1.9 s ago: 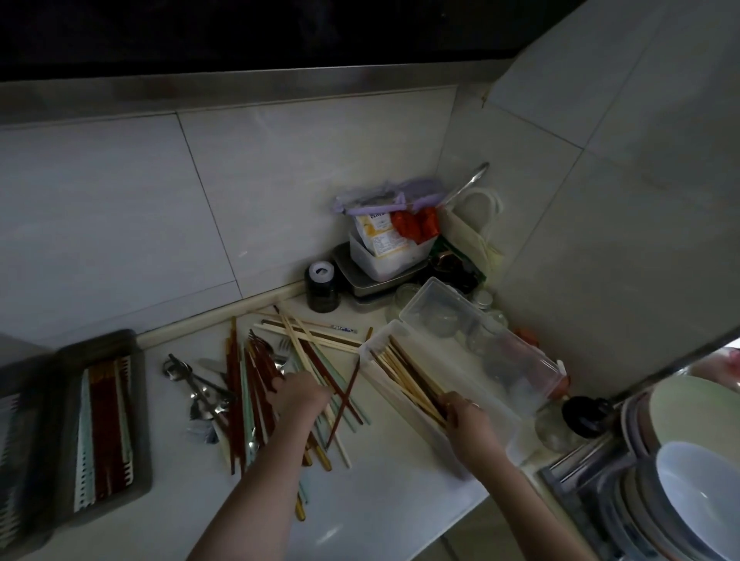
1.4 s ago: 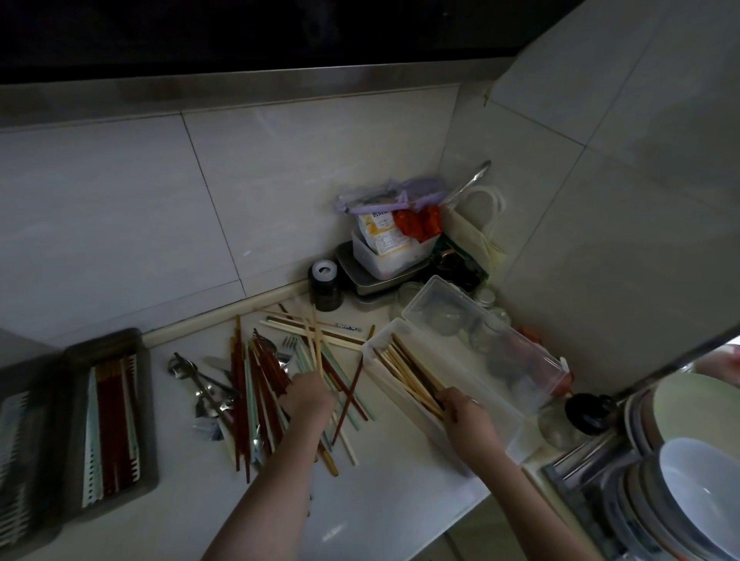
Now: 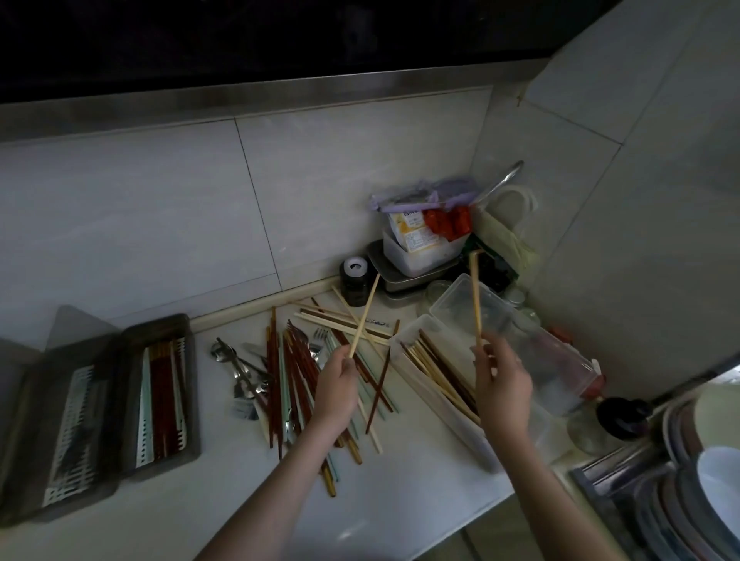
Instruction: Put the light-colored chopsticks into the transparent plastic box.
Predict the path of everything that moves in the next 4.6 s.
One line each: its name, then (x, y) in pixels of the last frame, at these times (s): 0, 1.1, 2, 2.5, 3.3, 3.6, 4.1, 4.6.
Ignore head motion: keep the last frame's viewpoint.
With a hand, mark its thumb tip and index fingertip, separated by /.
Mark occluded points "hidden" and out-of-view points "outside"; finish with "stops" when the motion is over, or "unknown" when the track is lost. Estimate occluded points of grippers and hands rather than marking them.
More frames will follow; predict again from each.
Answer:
light wooden chopstick: (476, 307) (461, 387) hidden hidden hidden hidden hidden hidden
light wooden chopstick: (361, 326) (455, 390) hidden hidden hidden hidden hidden hidden
pale bamboo chopstick: (343, 327) (343, 327) (343, 327) (337, 332) (251, 356) (261, 380) (270, 376) (291, 353)
pale bamboo chopstick: (340, 330) (340, 330) (340, 330) (335, 335) (249, 360) (259, 382) (268, 377) (287, 354)
pale bamboo chopstick: hidden hidden hidden hidden (335, 325) (336, 326) (322, 317) (399, 339)
left hand: (350, 357)/(357, 346) (368, 421)/(378, 393) (283, 411)/(276, 379) (265, 411)/(260, 392) (286, 349)/(295, 350) (269, 372)/(272, 373) (269, 364)/(288, 366) (285, 339)/(309, 336)
right hand: (478, 348)/(477, 335) (472, 377)/(458, 363) (377, 336)/(374, 328) (377, 352)/(374, 345) (305, 376)/(301, 359) (350, 344)/(347, 332) (345, 335)/(336, 324) (419, 350)/(403, 331)

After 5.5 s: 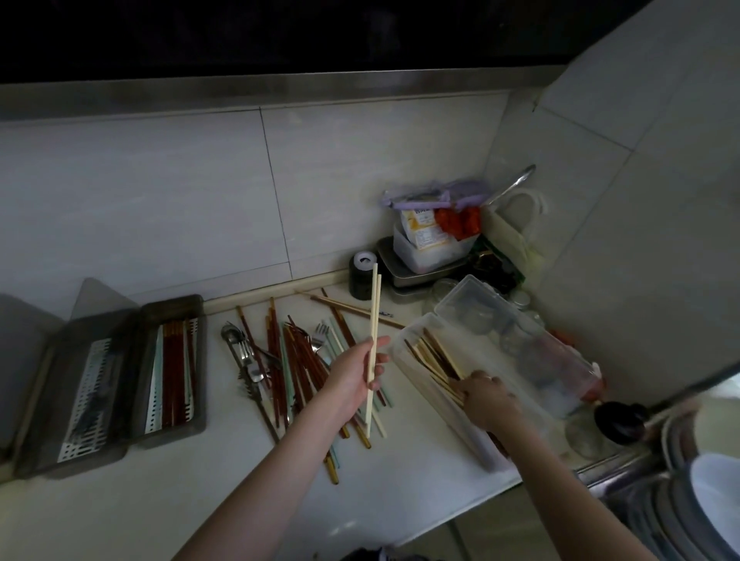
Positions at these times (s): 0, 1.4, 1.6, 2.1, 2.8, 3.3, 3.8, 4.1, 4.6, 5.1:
pale bamboo chopstick: (375, 349) (460, 387) hidden hidden hidden hidden hidden hidden hidden hidden
pale bamboo chopstick: (371, 349) (391, 376) (415, 380) (488, 316) hidden hidden hidden hidden hidden hidden
light wooden chopstick: (356, 311) (356, 311) (356, 311) (356, 311) (353, 308) (343, 308) (332, 326) (316, 287) (364, 319) (465, 389)
light chopstick with blue patterned end: (355, 307) (355, 307) (355, 307) (355, 307) (348, 304) (340, 305) (329, 324) (314, 285) (348, 323) (390, 357)
brown wooden chopstick: hidden hidden hidden hidden (352, 305) (342, 305) (324, 321) (308, 282) (352, 317) (402, 364)
left hand: (371, 341)/(389, 342) (391, 375)/(406, 381) (414, 374)/(430, 391) (381, 386)/(394, 397) (281, 380)/(296, 382) (223, 414)/(241, 413) (242, 404)/(259, 405) (275, 378)/(288, 378) (375, 330)/(385, 328) (409, 343)/(418, 343)
right hand: (466, 391)/(449, 373) (471, 393)/(462, 393) (441, 367)/(435, 378) (484, 338)/(477, 342) (385, 318)/(367, 307) (371, 325)/(368, 312) (364, 329)/(363, 329) (354, 307)/(352, 298) (383, 346)/(374, 373) (498, 391)/(488, 382)

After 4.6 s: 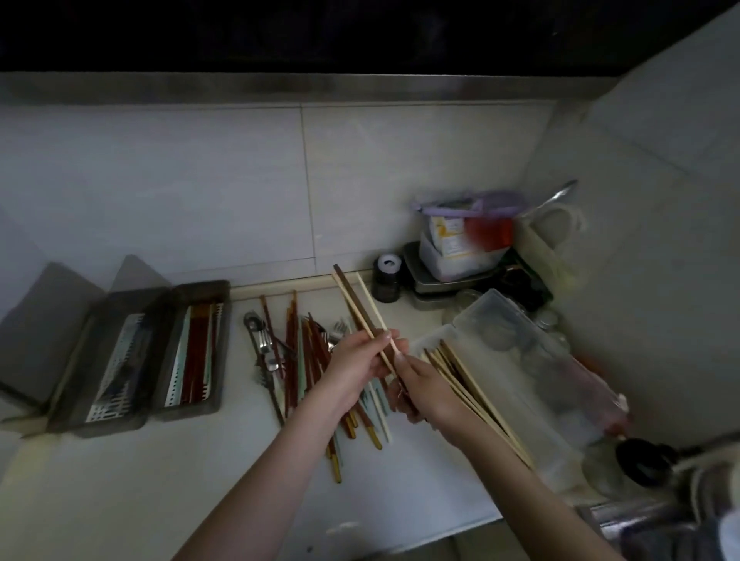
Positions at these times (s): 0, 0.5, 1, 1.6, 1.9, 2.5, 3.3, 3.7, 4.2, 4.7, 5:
light wooden chopstick: (379, 322) (480, 405) hidden hidden hidden hidden hidden hidden hidden hidden hidden
light chopstick with blue patterned end: (364, 324) (406, 363) (448, 390) (414, 389) (431, 393) (481, 378) (484, 416) stops
brown wooden chopstick: (368, 318) (413, 371) (461, 401) (484, 397) (488, 409) hidden hidden hidden hidden hidden hidden
pile of red and green chopsticks and cutlery: (314, 370) (314, 370) (314, 370) (314, 370) (314, 370) (314, 370) (314, 370) (313, 365) (318, 355) (325, 361) (327, 353)
left hand: (389, 333)/(400, 333) (423, 351)/(432, 352) (464, 388)/(480, 390) (426, 371)/(437, 372) (442, 388)/(455, 382) (472, 404)/(482, 416) (330, 432)/(332, 396) (288, 413)/(280, 388) (319, 411)/(323, 371) (295, 403)/(282, 368) (316, 389)/(325, 347)
right hand: (396, 351)/(384, 377) (511, 411)/(502, 400) (464, 377)/(449, 377) (505, 404)/(473, 375) (470, 373)/(457, 362) (466, 375)/(462, 381) (383, 392)/(365, 375) (339, 420)/(322, 395) (349, 415)/(326, 383) (376, 390)/(375, 354) (379, 393)/(375, 357)

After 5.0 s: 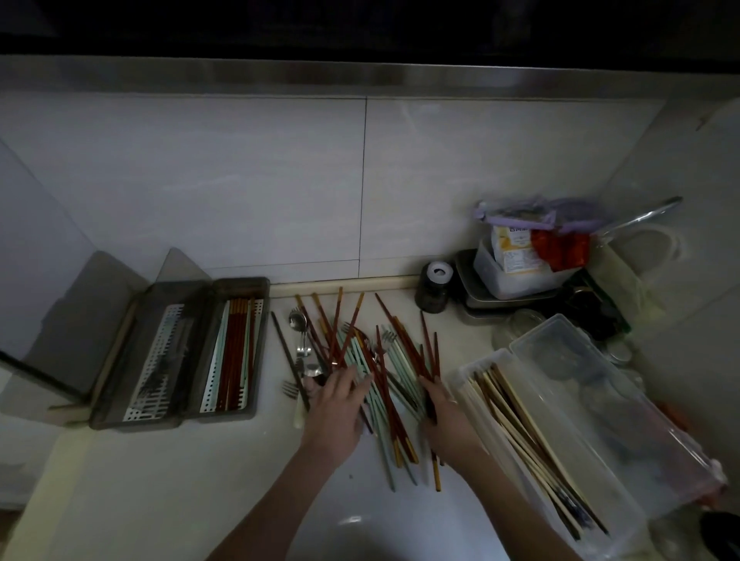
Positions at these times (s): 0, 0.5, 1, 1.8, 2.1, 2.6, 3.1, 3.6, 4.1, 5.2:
transparent plastic box with lid: (578, 434) (578, 434) (578, 434) (578, 434) (578, 434) (578, 434) (578, 434) (569, 435) (613, 447) (585, 428)
pile of red and green chopsticks and cutlery: (372, 372) (368, 372) (359, 376) (358, 370) (358, 370) (360, 371) stops
left hand: (356, 407)/(369, 363) (344, 416)/(345, 365) (316, 405)/(332, 372) (334, 403)/(326, 375) (317, 402)/(312, 369) (336, 429)/(325, 383) (346, 443)/(354, 402) (480, 468)/(503, 417) (530, 476)/(550, 421) (257, 424)/(265, 411)
right hand: (423, 417)/(420, 376) (423, 416)/(428, 379) (410, 415)/(412, 369) (407, 411)/(423, 369) (414, 405)/(435, 365) (391, 424)/(397, 378) (454, 409)/(441, 382) (526, 473)/(526, 475) (573, 490)/(571, 494) (353, 408)/(343, 394)

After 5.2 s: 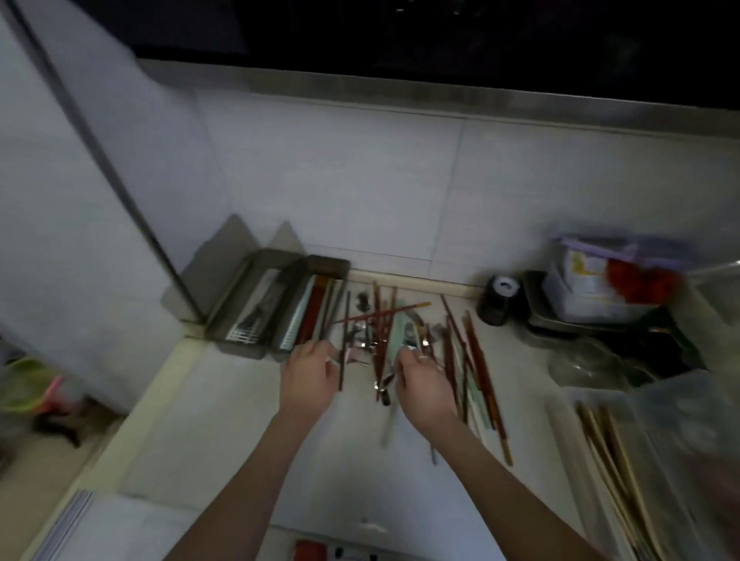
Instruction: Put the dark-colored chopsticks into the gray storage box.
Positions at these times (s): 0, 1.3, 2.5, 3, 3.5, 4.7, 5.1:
gray storage box with chopsticks: (312, 308) (293, 327) (261, 393) stops
dark red chopstick with gold end: hidden hidden (388, 328) (414, 309) (349, 381) (276, 385) (252, 378)
mint green chopstick: hidden hidden hidden hidden hidden (436, 390) (396, 398)
left hand: (328, 362)/(334, 356) (213, 280)/(227, 285) (201, 322)/(211, 331) (258, 340)/(244, 341) (307, 376)/(314, 382) (257, 383)/(262, 377) (289, 353)/(299, 341)
right hand: (406, 374)/(400, 362) (301, 340)/(324, 304) (408, 370)/(407, 365) (472, 351)/(461, 360) (419, 391)/(420, 404) (452, 401)/(450, 408) (414, 408)/(401, 433)

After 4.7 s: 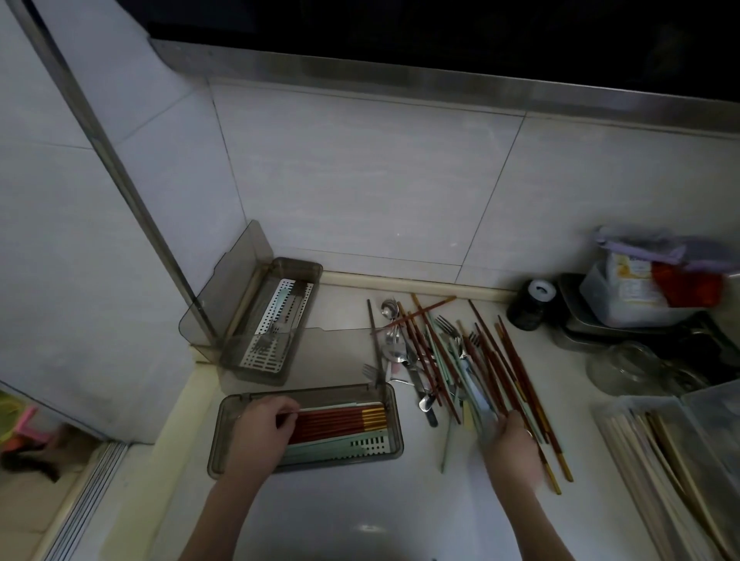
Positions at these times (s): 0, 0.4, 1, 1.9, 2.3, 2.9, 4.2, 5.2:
dark red chopstick with gold end: (318, 419) (302, 420) (321, 426) (314, 426) (314, 426) hidden hidden hidden
mint green chopstick: (480, 405) (457, 425) (364, 411) (337, 411) (324, 408) (324, 408) hidden hidden
bunch of dark red chopsticks: (511, 387) (511, 387) (511, 387) (511, 387) (501, 389) (518, 395) (438, 379) (360, 396)
dark red chopstick with gold end: hidden hidden hidden hidden hidden hidden (367, 365) (289, 443)
left hand: (292, 417)/(298, 410) (341, 387)/(348, 371) (264, 412)/(269, 407) (303, 418)/(318, 408) (270, 424)/(283, 407) (288, 417)/(300, 412) (370, 389)/(381, 381) (352, 382)/(361, 385)
right hand: (505, 418)/(501, 425) (487, 439)/(476, 468) (400, 417)/(404, 445) (383, 414)/(364, 395) (488, 443)/(531, 425) (511, 442)/(535, 441) (439, 421)/(425, 423) (382, 438)/(368, 429)

